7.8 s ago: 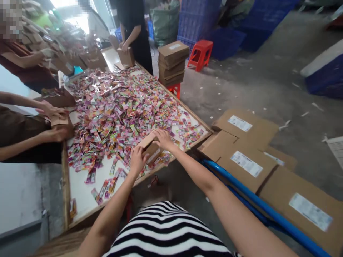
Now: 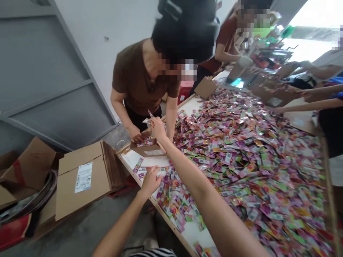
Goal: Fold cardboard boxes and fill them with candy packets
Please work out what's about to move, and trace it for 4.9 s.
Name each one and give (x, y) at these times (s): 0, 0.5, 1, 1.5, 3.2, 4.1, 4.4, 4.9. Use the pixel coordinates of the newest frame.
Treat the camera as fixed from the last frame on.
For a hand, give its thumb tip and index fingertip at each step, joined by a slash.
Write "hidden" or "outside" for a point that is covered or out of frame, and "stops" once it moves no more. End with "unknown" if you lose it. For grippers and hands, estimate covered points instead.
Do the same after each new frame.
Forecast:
small cardboard box with white label: hidden hidden outside outside (243, 247) (231, 240) (229, 239) (217, 235)
left hand: (161, 174)/(163, 168) (151, 190)/(154, 184) outside unknown
right hand: (152, 128)/(146, 124) (188, 119)/(188, 118) unknown

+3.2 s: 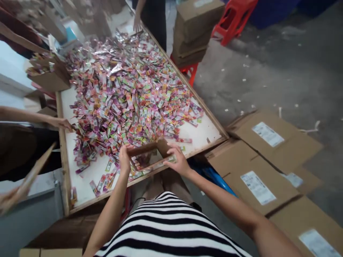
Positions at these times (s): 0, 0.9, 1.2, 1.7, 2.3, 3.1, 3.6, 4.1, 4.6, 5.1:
small cardboard box with white label: (149, 158) (153, 156) (153, 156) (155, 158) (107, 177) (123, 166) (132, 163) (133, 152) (137, 143) (136, 144)
right hand: (163, 163)/(166, 152) (161, 154)/(163, 156) (163, 152)/(161, 144) (163, 147)/(165, 141) (156, 124)/(164, 119) (135, 137)/(137, 133) (119, 146)/(120, 146) (128, 154)/(129, 156) (153, 114)/(148, 103) (154, 107)/(152, 101)

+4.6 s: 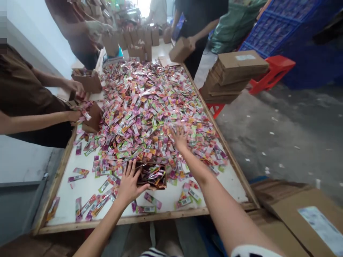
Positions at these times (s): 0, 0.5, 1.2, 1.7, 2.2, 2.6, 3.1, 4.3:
small cardboard box with white label: (150, 175) (149, 176) (142, 178) (146, 178) (143, 184) (149, 183) (150, 179) (77, 202)
left hand: (149, 184)/(144, 168) (137, 173)/(137, 164) (136, 175)/(137, 165) (137, 173)/(137, 164) (151, 187)/(150, 184) (135, 180)/(130, 168) (132, 177)/(134, 166) (50, 217)/(48, 205)
right hand: (173, 142)/(172, 130) (181, 140)/(180, 132) (143, 183)/(137, 172) (147, 181)/(148, 175) (154, 182)/(153, 172) (165, 176)/(168, 167) (165, 169)/(166, 171) (107, 196)/(108, 192)

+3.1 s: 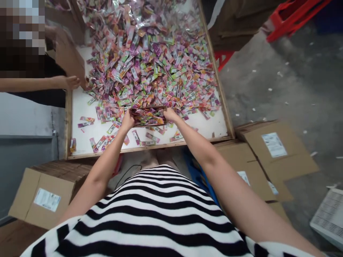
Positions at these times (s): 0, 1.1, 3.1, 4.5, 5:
small cardboard box with white label: (149, 116) (86, 138) (91, 147) hidden (95, 143)
small cardboard box with white label: (241, 173) (241, 173) (241, 173) (253, 140) (172, 128)
left hand: (133, 116)/(133, 108) (71, 143)/(66, 136) (99, 142)/(96, 143) (229, 102)/(220, 105) unknown
right hand: (162, 110)/(162, 113) (114, 131)/(114, 130) (154, 142)/(152, 140) (297, 181)/(283, 170) (176, 142)/(207, 126)

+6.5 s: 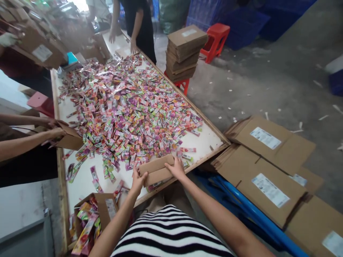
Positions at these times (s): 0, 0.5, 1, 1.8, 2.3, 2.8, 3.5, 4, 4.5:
small cardboard box with white label: (157, 171) (160, 169) (149, 171) (151, 166) (155, 164) (146, 172) (146, 165) (146, 162) (144, 167)
left hand: (147, 172)/(144, 165) (159, 182)/(159, 161) (143, 179)/(138, 180) (147, 170)/(142, 174) (155, 170)/(154, 167) (148, 174)/(146, 164) (137, 171)/(126, 167) (136, 168)/(127, 165) (135, 170)/(133, 162)
right hand: (166, 163)/(171, 157) (167, 159)/(171, 156) (153, 135)/(154, 131) (155, 144)/(154, 142) (149, 149)/(149, 153) unknown

